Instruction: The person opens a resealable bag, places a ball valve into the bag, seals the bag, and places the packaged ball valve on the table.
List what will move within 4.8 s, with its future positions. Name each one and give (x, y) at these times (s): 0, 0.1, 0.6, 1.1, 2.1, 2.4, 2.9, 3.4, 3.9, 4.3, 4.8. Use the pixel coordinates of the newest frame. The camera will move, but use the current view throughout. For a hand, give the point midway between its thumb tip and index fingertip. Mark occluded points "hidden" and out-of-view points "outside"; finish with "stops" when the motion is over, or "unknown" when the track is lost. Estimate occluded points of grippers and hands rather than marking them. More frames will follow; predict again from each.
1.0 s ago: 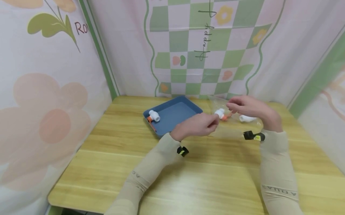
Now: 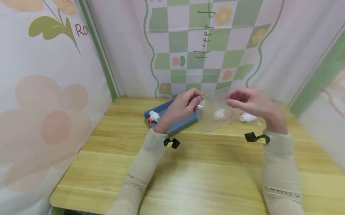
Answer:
clear resealable plastic bag: (215, 110) (214, 110) (212, 106) (211, 111) (203, 109) (202, 107) (205, 111) (212, 112) (217, 109) stops
left hand: (209, 99) (208, 98) (202, 95) (207, 95) (197, 91) (194, 88) (198, 89) (221, 103) (229, 111) (226, 110) (224, 112)
right hand: (235, 102) (234, 103) (234, 102) (228, 107) (232, 114) (233, 114) (233, 108) (227, 105) stops

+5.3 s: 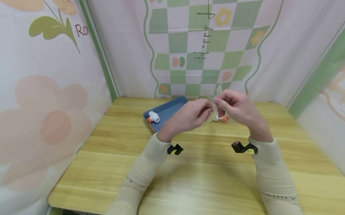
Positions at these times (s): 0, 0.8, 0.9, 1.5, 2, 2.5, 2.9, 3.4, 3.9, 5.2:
left hand: (219, 112) (219, 109) (219, 110) (216, 112) (216, 111) (212, 107) (211, 107) (212, 107) (210, 103) (199, 98)

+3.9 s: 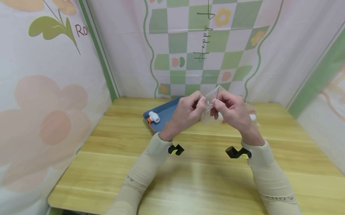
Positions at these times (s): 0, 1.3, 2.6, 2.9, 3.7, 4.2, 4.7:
clear resealable plastic bag: (211, 105) (208, 106) (204, 99) (201, 94) (212, 100) stops
left hand: (210, 103) (199, 98) (196, 98) (194, 94) (206, 100) (206, 100) (192, 93)
right hand: (222, 105) (225, 107) (225, 99) (218, 101) (217, 99) (218, 100) (220, 99)

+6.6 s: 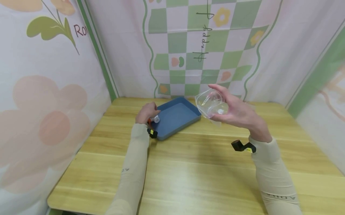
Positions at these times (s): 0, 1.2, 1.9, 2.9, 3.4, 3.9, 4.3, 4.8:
white ball valve with orange handle: (155, 119) hidden (154, 120) (157, 117) (160, 114) (162, 106) (165, 100) (166, 95)
left hand: (166, 111) (166, 117) (166, 117) (166, 112) (168, 111) (169, 104) (169, 97) (169, 90)

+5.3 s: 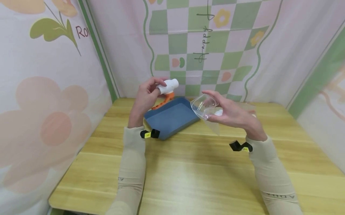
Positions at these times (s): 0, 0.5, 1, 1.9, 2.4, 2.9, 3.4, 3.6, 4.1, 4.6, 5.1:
clear resealable plastic bag: (206, 109) (205, 109) (206, 109) (208, 110) (209, 110) (209, 110) (207, 109) (207, 108) (207, 105) (200, 105) (199, 106)
white ball valve with orange handle: (168, 90) (172, 90) (182, 95) (195, 104) (196, 104) (197, 104) (196, 105) (196, 104) (194, 98) (190, 97) (192, 100)
left hand: (171, 88) (173, 88) (183, 93) (196, 99) (197, 98) (199, 99) (201, 98) (201, 98) (197, 92) (195, 90) (198, 93)
right hand: (212, 106) (211, 106) (211, 106) (210, 105) (210, 105) (209, 106) (207, 106) (208, 106) (208, 100) (203, 105) (202, 103)

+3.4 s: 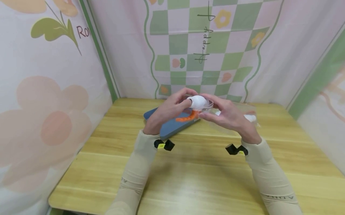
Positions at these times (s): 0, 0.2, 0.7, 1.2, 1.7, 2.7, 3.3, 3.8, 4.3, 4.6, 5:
clear resealable plastic bag: (208, 109) (208, 109) (207, 106) (200, 106) (199, 107) (194, 111) (198, 111) (195, 116) (195, 118) (194, 121) (196, 121)
white ball valve with orange handle: (197, 105) (197, 105) (194, 99) (191, 98) (193, 100) (199, 96) (206, 92) (205, 92) (204, 95) (203, 97) (203, 99)
left hand: (202, 99) (202, 98) (197, 93) (195, 91) (198, 94) (201, 90) (204, 92) (205, 95) stops
right hand: (207, 107) (208, 106) (209, 100) (203, 106) (203, 103) (208, 99) (220, 95) (221, 97) (221, 101) (218, 108) (220, 110)

